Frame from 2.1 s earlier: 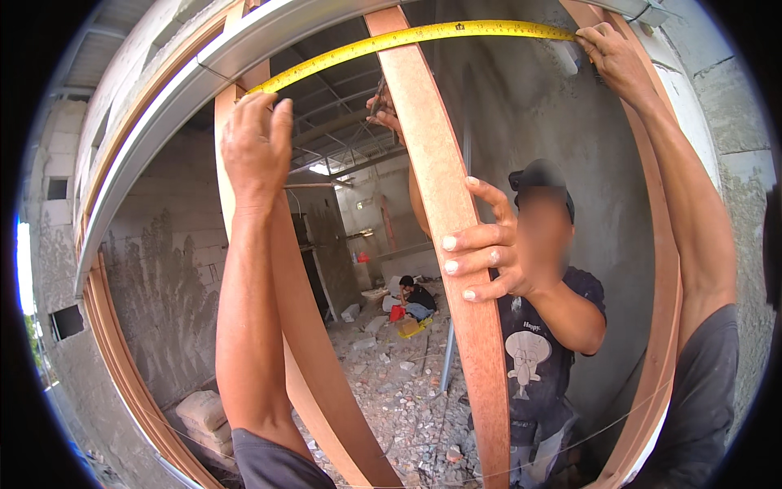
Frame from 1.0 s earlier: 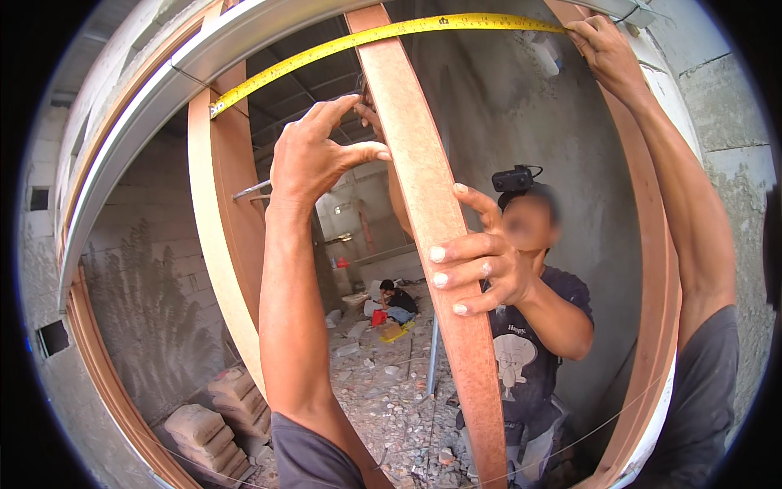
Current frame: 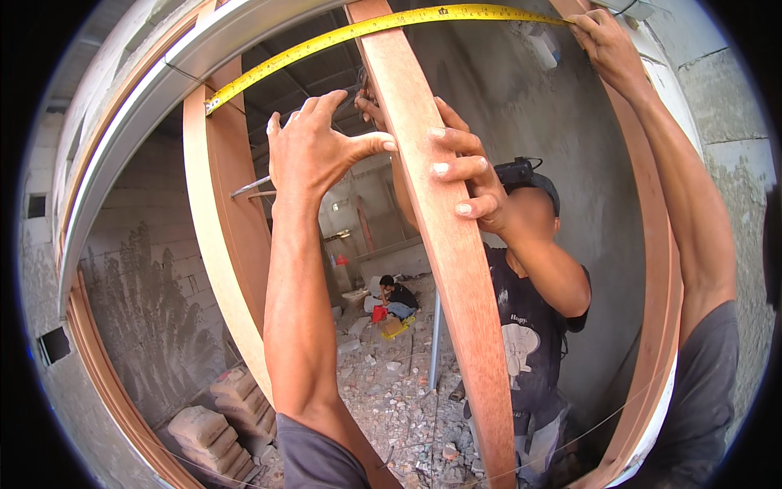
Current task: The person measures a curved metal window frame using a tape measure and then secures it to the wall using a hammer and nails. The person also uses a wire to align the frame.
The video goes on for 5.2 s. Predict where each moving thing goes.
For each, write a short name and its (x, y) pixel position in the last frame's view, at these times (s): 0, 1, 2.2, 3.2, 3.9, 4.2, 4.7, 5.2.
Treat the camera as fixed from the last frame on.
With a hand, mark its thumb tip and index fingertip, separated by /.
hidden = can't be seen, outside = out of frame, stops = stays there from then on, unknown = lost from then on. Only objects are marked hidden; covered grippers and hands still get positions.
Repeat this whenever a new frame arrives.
orange and black tape measure with yellow blade: (594, 54) (608, 57) (607, 51) (610, 58) (610, 59) (607, 60) (609, 58) (612, 55)
left hand: (395, 156)/(339, 93) (412, 160)/(347, 113) (412, 156)/(348, 112) (414, 154)/(350, 113) (414, 151)/(351, 113) (414, 150)/(350, 109) (409, 145)/(350, 115) (417, 151)/(349, 121)
right hand: (574, 26)/(572, 18) (587, 27)/(584, 16) stops

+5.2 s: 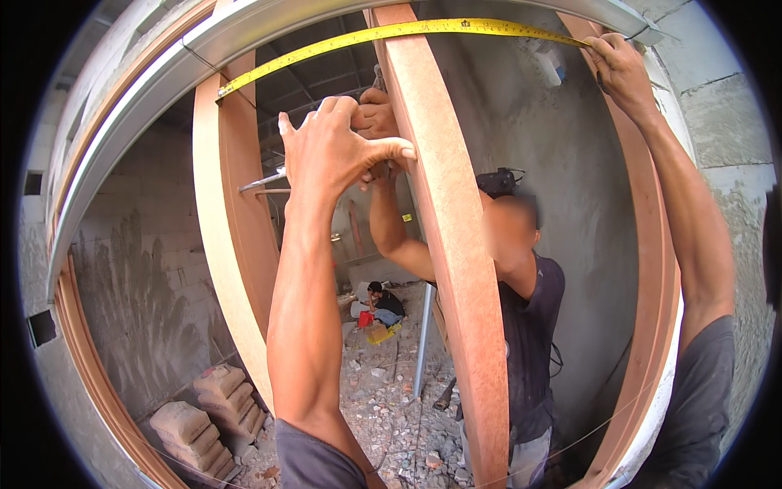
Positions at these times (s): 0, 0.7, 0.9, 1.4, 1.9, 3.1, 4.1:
left hand: (419, 159)/(355, 126) (418, 156)/(357, 131) (417, 156)/(355, 133) (417, 158)/(352, 136) (408, 155)/(352, 136) (400, 153)/(346, 133) (408, 156)/(351, 140)

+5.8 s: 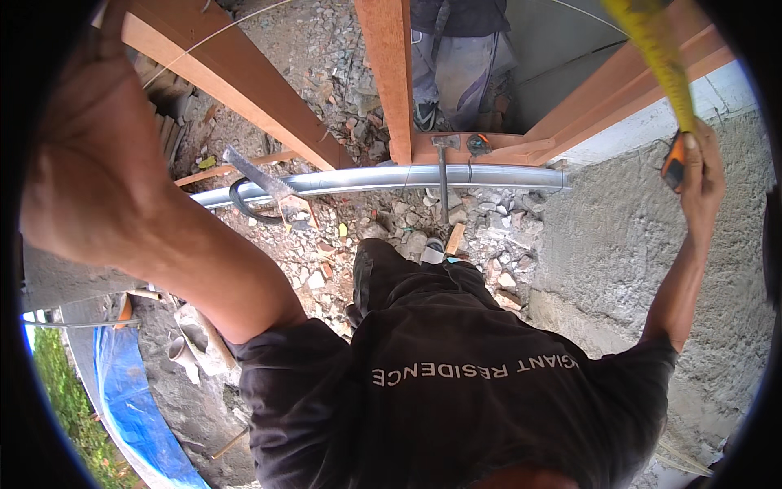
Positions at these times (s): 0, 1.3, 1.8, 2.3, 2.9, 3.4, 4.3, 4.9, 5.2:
orange and black tape measure with yellow blade: (677, 164) (518, 184) (483, 204) (474, 217) (463, 238) (458, 241) (444, 248) stops
right hand: (688, 139)/(684, 123) (513, 175)/(515, 172) (484, 175)/(490, 180) (479, 187)/(483, 192) (468, 210)/(473, 216) (464, 216)/(468, 221) (446, 223)/(451, 224) (443, 221)/(446, 221) (441, 222)/(444, 222)

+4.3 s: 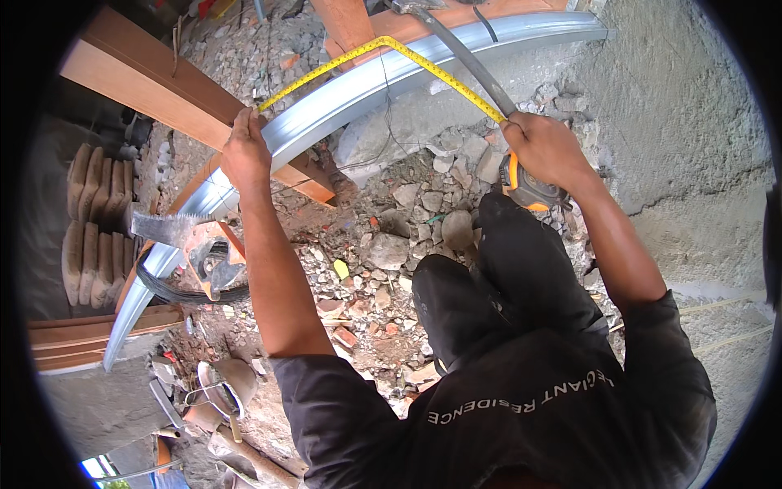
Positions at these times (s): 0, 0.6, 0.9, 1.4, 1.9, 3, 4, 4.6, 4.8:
orange and black tape measure with yellow blade: (533, 182) (519, 187) (515, 190) (514, 192) (514, 193) (515, 191) (663, 22) hidden hidden
left hand: (255, 113)/(250, 110) (254, 116)/(247, 114) (254, 115)/(245, 114) (254, 114)/(246, 114) (255, 114)/(246, 114) (254, 115)/(245, 114) (151, 44)/(142, 39) unknown
right hand: (512, 126)/(516, 135) (502, 131)/(504, 138) (498, 134)/(501, 142) (497, 138)/(500, 143) (497, 139)/(501, 146) (497, 138)/(500, 145) outside/(623, 6) unknown

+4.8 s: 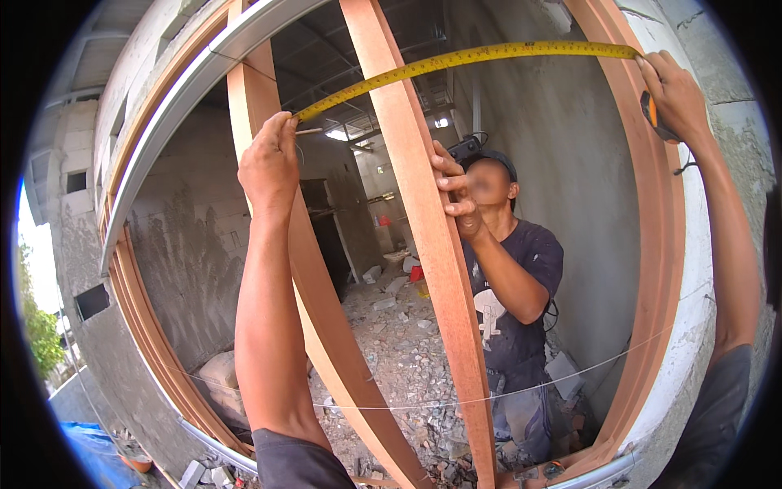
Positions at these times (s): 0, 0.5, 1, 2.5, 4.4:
orange and black tape measure with yellow blade: (660, 117) (589, 44) (538, 22) (517, 38) (529, 72)
left hand: (291, 121)/(285, 116) (264, 68)/(256, 65) (247, 65)/(242, 63) stops
right hand: (644, 60)/(648, 65) outside/(580, 3) outside outside/(519, 3) (509, 22)/(522, 29)

